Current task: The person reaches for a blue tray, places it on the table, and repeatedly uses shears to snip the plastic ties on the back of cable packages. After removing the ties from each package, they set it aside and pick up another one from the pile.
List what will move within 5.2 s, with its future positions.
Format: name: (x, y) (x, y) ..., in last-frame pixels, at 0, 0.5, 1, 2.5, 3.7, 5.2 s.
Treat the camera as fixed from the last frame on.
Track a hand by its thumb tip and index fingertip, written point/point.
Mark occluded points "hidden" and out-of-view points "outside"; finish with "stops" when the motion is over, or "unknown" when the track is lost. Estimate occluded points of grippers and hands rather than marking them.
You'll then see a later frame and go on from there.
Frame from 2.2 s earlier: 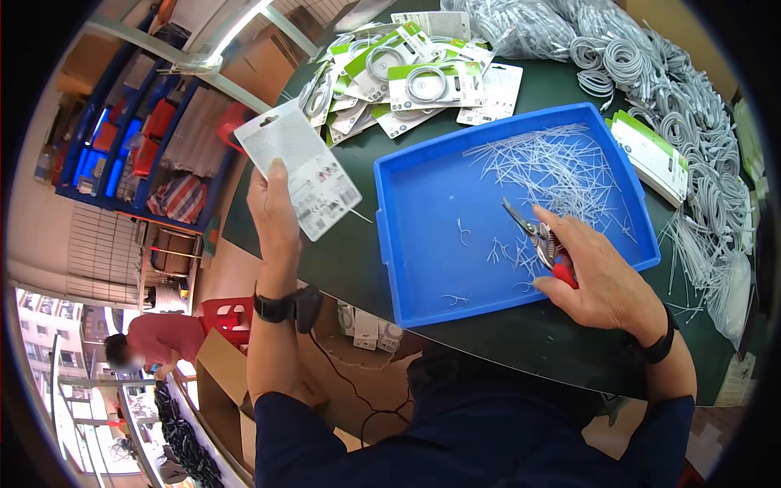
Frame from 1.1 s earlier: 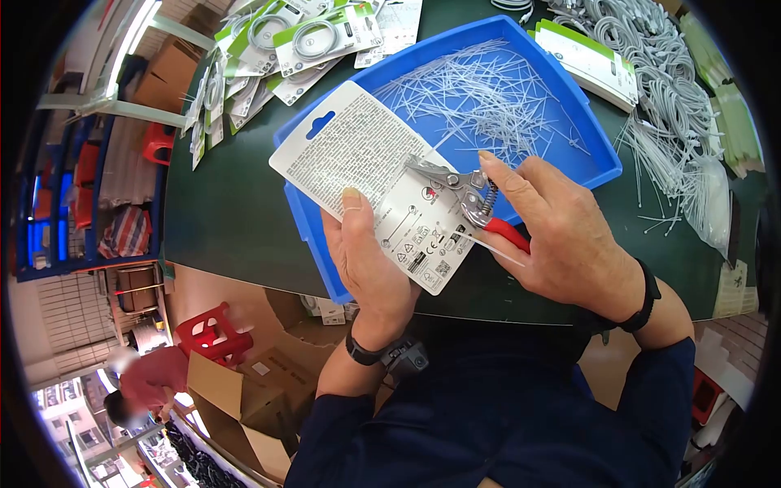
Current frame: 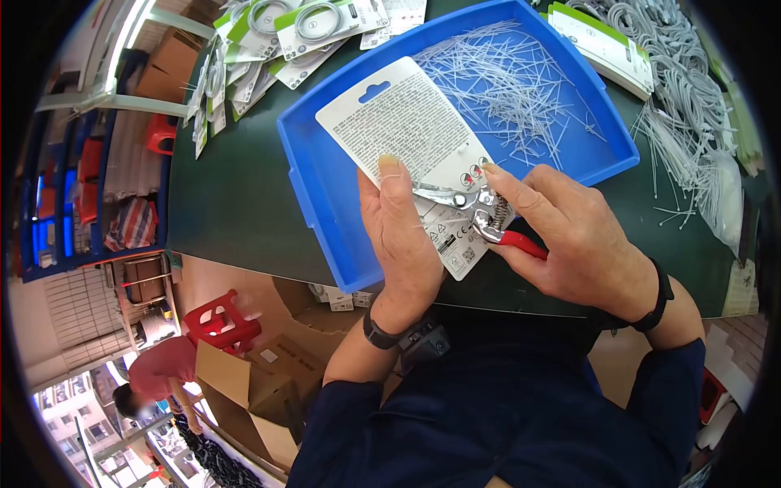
red-handled shears: (481, 211) (492, 208) (488, 215) (502, 249) (418, 274) (427, 267)
green and white cable package: (409, 165) (359, 166) (359, 168) (397, 179) (260, 262) (271, 276)
left hand: (381, 155)/(398, 128) (306, 167)/(334, 130) (302, 169)/(329, 130) (354, 180)/(376, 148) (218, 181)/(265, 233) (206, 204)/(262, 240)
right hand: (507, 241)/(487, 168) (524, 241)/(493, 166) (523, 246)/(491, 170) (515, 278)/(513, 217) (468, 296)/(415, 240) (474, 283)/(426, 236)

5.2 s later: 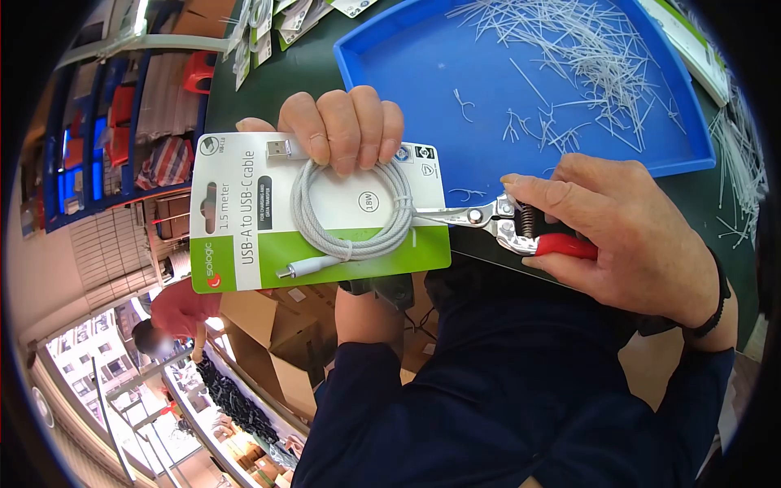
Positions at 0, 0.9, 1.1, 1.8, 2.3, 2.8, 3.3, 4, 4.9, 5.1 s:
red-handled shears: (508, 223) (528, 182) (526, 179) (561, 123) (594, 51) (577, 48) (564, 61) (546, 79) (528, 112) (537, 123)
green and white cable package: (320, 211) (405, 201) (408, 205) (312, 235) hidden hidden hidden hidden hidden hidden
green and white cable package: outside outside outside outside outside outside outside (337, 26) (409, 88) (427, 95)
left hand: (244, 120)/(314, 164) (324, 104)/(408, 136) (321, 107)/(410, 138) (222, 192)/(286, 204) (206, 250)/(226, 236) (346, 9)/outside outside (284, 12)/outside (373, 90)/(379, 56) (393, 93)/(398, 61)
right hand: (553, 252)/(515, 187) (526, 220)/(540, 165) (530, 216)/(541, 168) (563, 155)/(573, 127) (579, 92)/(587, 28) (573, 100)/(580, 61) (574, 119)/(565, 29) (567, 147)/(551, 30) (550, 171)/(540, 62) (557, 184)/(558, 88)

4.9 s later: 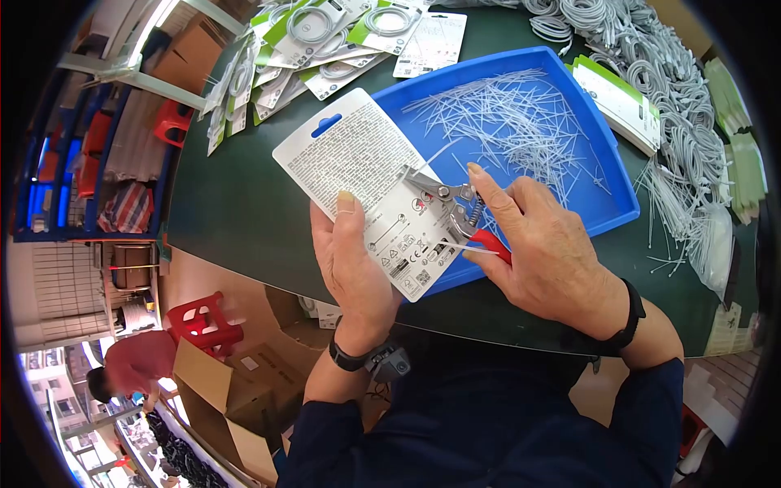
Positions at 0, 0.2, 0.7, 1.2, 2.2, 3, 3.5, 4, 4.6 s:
red-handled shears: (463, 209) (470, 217) (476, 266) (475, 262) (487, 270) (507, 288) (460, 233) (432, 297) (439, 299)
green and white cable package: (370, 193) (383, 199) (412, 221) (422, 220) (393, 216) (411, 206) (262, 273) (279, 282) (292, 287)
left hand: (343, 196)/(347, 160) (358, 199)/(362, 166) (385, 216)/(403, 192) (391, 209)/(406, 182) (346, 216)/(384, 178) (390, 210)/(391, 182) (238, 205)/(265, 242) (245, 195)/(285, 255) (269, 190)/(314, 263)
right hand: (481, 253)/(474, 168) (486, 263)/(488, 186) (503, 308)/(488, 231) (505, 294)/(484, 225) (515, 306)/(495, 235) (521, 323)/(519, 250) (500, 277)/(470, 195) (477, 324)/(437, 263) (487, 313)/(443, 268)

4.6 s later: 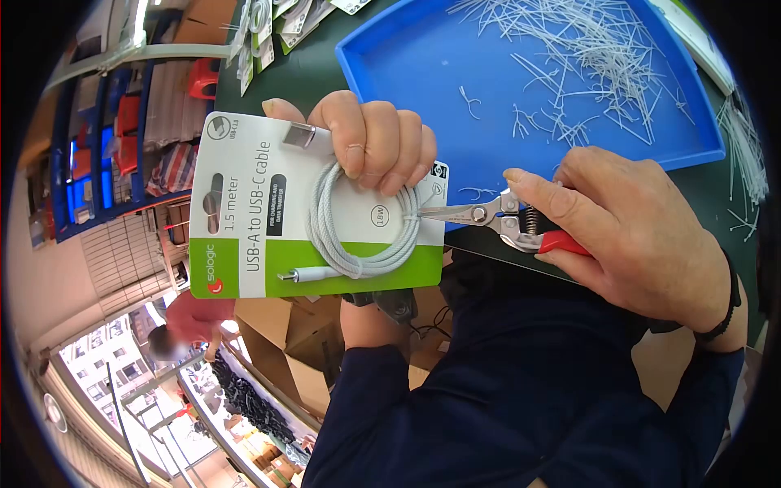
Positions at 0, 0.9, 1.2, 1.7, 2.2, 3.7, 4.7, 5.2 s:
red-handled shears: (510, 222) (530, 221) (573, 133) (568, 87) (584, 68) (575, 88) (523, 125) (539, 135)
green and white cable package: (317, 210) (417, 201) (283, 251) hidden hidden hidden hidden hidden
green and white cable package: outside outside outside outside outside (346, 51) (417, 122) (436, 125)
left hand: (278, 98)/(342, 177) (372, 95)/(427, 165) (220, 210)/(264, 227) (210, 154)/(224, 148) outside (285, 64)/(311, 35) (364, 122)/(370, 84) (397, 118)/(394, 83)
right hand: (567, 245)/(515, 181) (540, 216)/(533, 178) (587, 158)/(579, 106) (578, 123)/(580, 76) (595, 113)/(591, 42) (581, 138)/(561, 40) (558, 184)/(535, 83) (564, 188)/(550, 96)

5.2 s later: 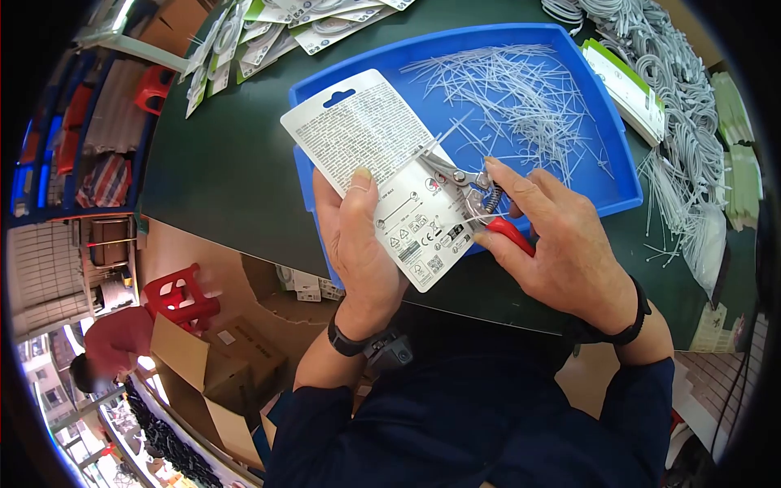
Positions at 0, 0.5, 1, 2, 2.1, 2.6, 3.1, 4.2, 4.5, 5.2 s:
red-handled shears: (476, 195) (457, 215) (460, 214) (467, 230) (470, 230) (466, 239) (496, 197) (432, 284) (440, 272) (460, 277)
green and white cable package: (378, 178) (392, 181) (402, 183) (354, 173) (356, 174) (359, 178) (305, 152) (273, 277) (275, 272) (344, 298)
left hand: (358, 172)/(356, 137) (356, 164)/(377, 142) (371, 159)/(392, 143) (289, 166)/(324, 133) (294, 166)/(332, 134) (305, 174)/(331, 136) (254, 160)/(271, 138) (190, 163)/(287, 228) (191, 164)/(281, 219) (248, 204)/(356, 246)
right hand: (493, 239)/(491, 163) (478, 263)/(470, 188) (482, 262)/(472, 183) (490, 274)/(474, 197) (491, 273)/(476, 196) (493, 275)/(475, 207) (518, 251)/(510, 150) (476, 318)/(441, 248) (482, 296)/(446, 237) (471, 291)/(463, 245)

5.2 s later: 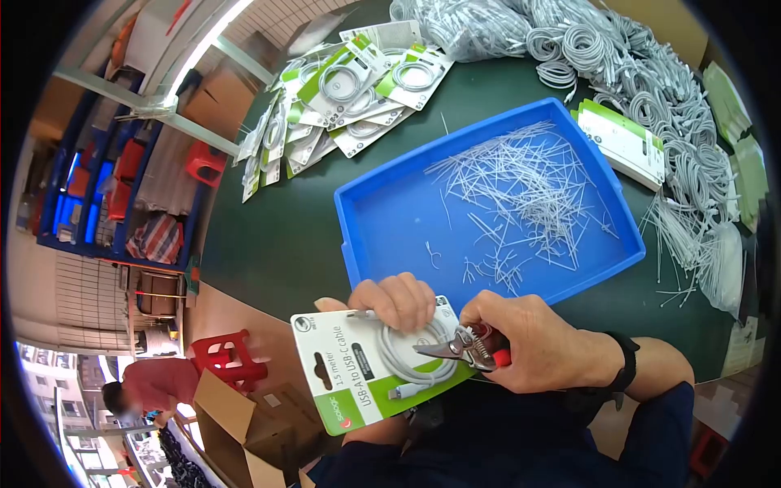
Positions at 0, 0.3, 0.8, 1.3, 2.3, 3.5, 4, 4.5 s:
red-handled shears: (469, 348) (480, 291) (488, 324) (461, 288) (529, 171) (506, 176) (505, 220) (511, 231)
green and white cable package: (381, 362) (271, 366) (283, 373) (310, 350) hidden hidden hidden hidden
green and white cable package: (342, 81) (342, 81) (342, 81) (342, 81) (344, 78) (317, 85) (393, 181) (431, 209)
left hand: (314, 297)/(390, 328) (232, 346)/(257, 342) (247, 372)/(264, 360) (279, 343)/(297, 339) (361, 109)/(349, 91) (338, 99)/(325, 91) (362, 167)/(369, 148) (411, 208)/(409, 176)
right hand: (479, 357)/(469, 324) (506, 305)/(502, 274) (508, 305)/(498, 301) (479, 276)/(461, 263) (509, 207)/(497, 150) (513, 215)/(497, 170) (520, 270)/(515, 189) (525, 272)/(530, 200)

